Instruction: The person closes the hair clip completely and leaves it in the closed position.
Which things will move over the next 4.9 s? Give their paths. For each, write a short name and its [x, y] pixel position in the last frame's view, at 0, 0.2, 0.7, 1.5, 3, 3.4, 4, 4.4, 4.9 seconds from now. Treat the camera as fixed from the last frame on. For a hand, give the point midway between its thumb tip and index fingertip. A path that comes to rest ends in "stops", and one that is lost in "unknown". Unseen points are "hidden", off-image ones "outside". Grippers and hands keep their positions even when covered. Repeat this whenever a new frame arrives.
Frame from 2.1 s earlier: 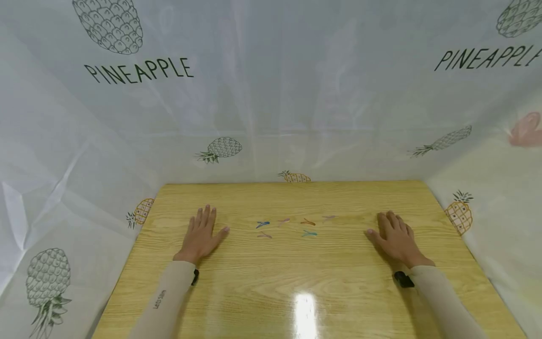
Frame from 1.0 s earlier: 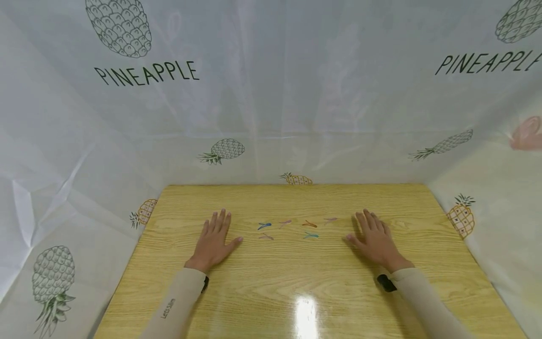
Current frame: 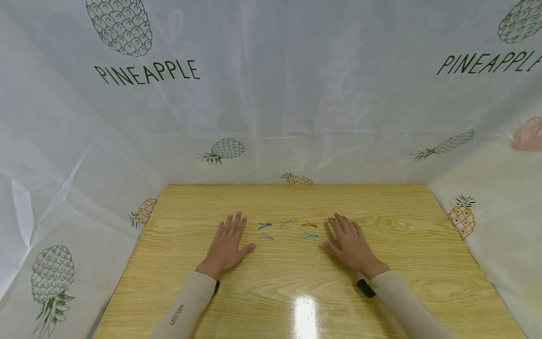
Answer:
right hand: [329, 234] [325, 234] [315, 237] [300, 241] [278, 245] [275, 244] stops

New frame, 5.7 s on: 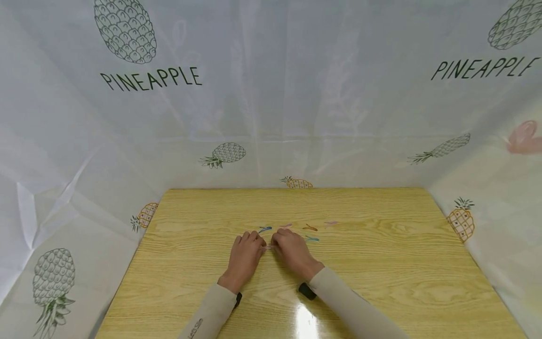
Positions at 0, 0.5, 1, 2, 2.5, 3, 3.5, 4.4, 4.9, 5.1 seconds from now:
light purple snap hair clip: [268, 247] [269, 248] [270, 249] [271, 255] [270, 256] [270, 258] [270, 259] [267, 257] [265, 256] [262, 254]
left hand: [266, 252] [266, 254] [267, 255] [267, 261] [267, 262] [267, 264] [267, 265] [265, 264] [261, 263] [258, 260]
right hand: [273, 251] [273, 252] [274, 253] [275, 259] [274, 261] [275, 263] [274, 265] [273, 263] [268, 260] [265, 258]

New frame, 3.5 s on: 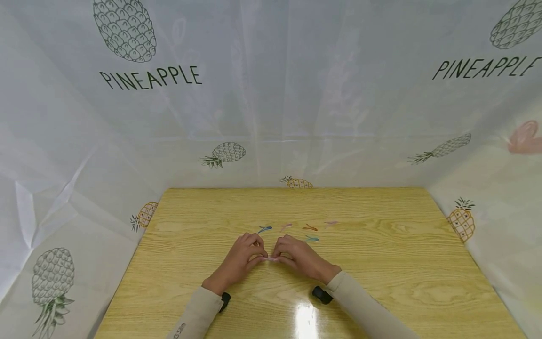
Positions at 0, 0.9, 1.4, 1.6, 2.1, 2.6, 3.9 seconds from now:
light purple snap hair clip: [270, 259] [267, 257] [265, 256] [262, 253] [256, 249] [251, 248] [251, 247]
left hand: [267, 265] [265, 264] [261, 262] [257, 260] [251, 255] [248, 254] [247, 252]
right hand: [274, 265] [273, 262] [268, 260] [265, 258] [258, 252] stops

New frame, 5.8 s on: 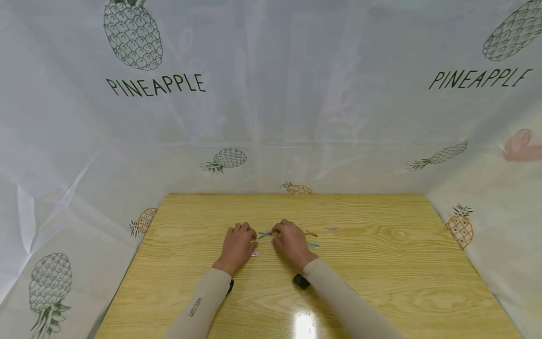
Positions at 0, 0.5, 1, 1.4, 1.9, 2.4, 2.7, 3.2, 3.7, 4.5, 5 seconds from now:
blue snap hair clip: [265, 234] [265, 234] [265, 234] [264, 236] [265, 237] [264, 239] [264, 241] [264, 244] [263, 249] [264, 255] [264, 256]
left hand: [258, 246] [259, 243] [261, 242] [262, 242] [262, 239] [262, 243] [261, 246] [261, 249] [259, 254] [259, 261] [260, 263]
right hand: [272, 240] [272, 237] [269, 238] [268, 239] [271, 240] [269, 242] [270, 245] [271, 249] [269, 254] [271, 260] [270, 263]

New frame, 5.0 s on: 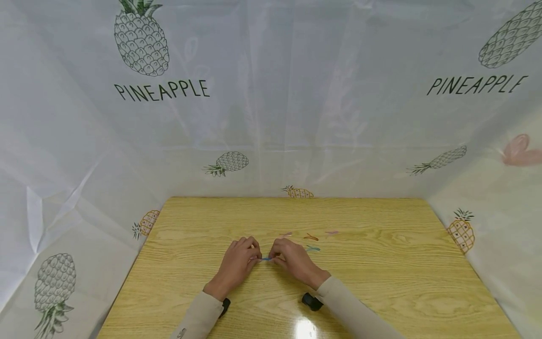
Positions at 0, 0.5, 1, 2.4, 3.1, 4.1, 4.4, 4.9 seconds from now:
blue snap hair clip: [265, 259] [266, 261] [267, 262] [266, 265] [265, 265] [260, 257] [256, 254] [253, 250]
left hand: [261, 265] [262, 267] [261, 270] [262, 272] [260, 271] [254, 264] [251, 261] [247, 256]
right hand: [271, 266] [270, 268] [270, 269] [271, 271] [268, 271] [263, 262] [259, 260] [255, 256]

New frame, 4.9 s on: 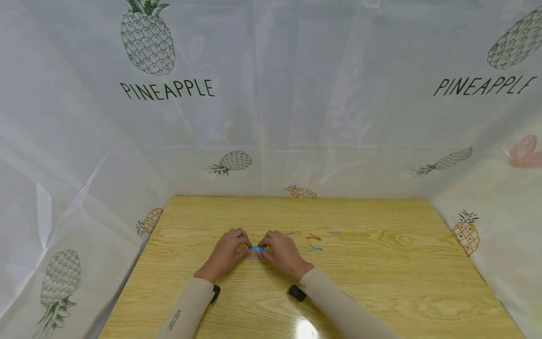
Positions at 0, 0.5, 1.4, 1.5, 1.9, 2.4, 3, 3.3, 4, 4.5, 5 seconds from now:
left hand: [250, 255] [252, 253] [252, 252] [252, 252] [252, 252] [252, 251] [269, 251] [279, 256] [291, 260] [297, 260] [304, 259]
right hand: [259, 255] [259, 252] [259, 251] [259, 251] [259, 251] [262, 249] [283, 247] [293, 248] [309, 251] [317, 254] [322, 255]

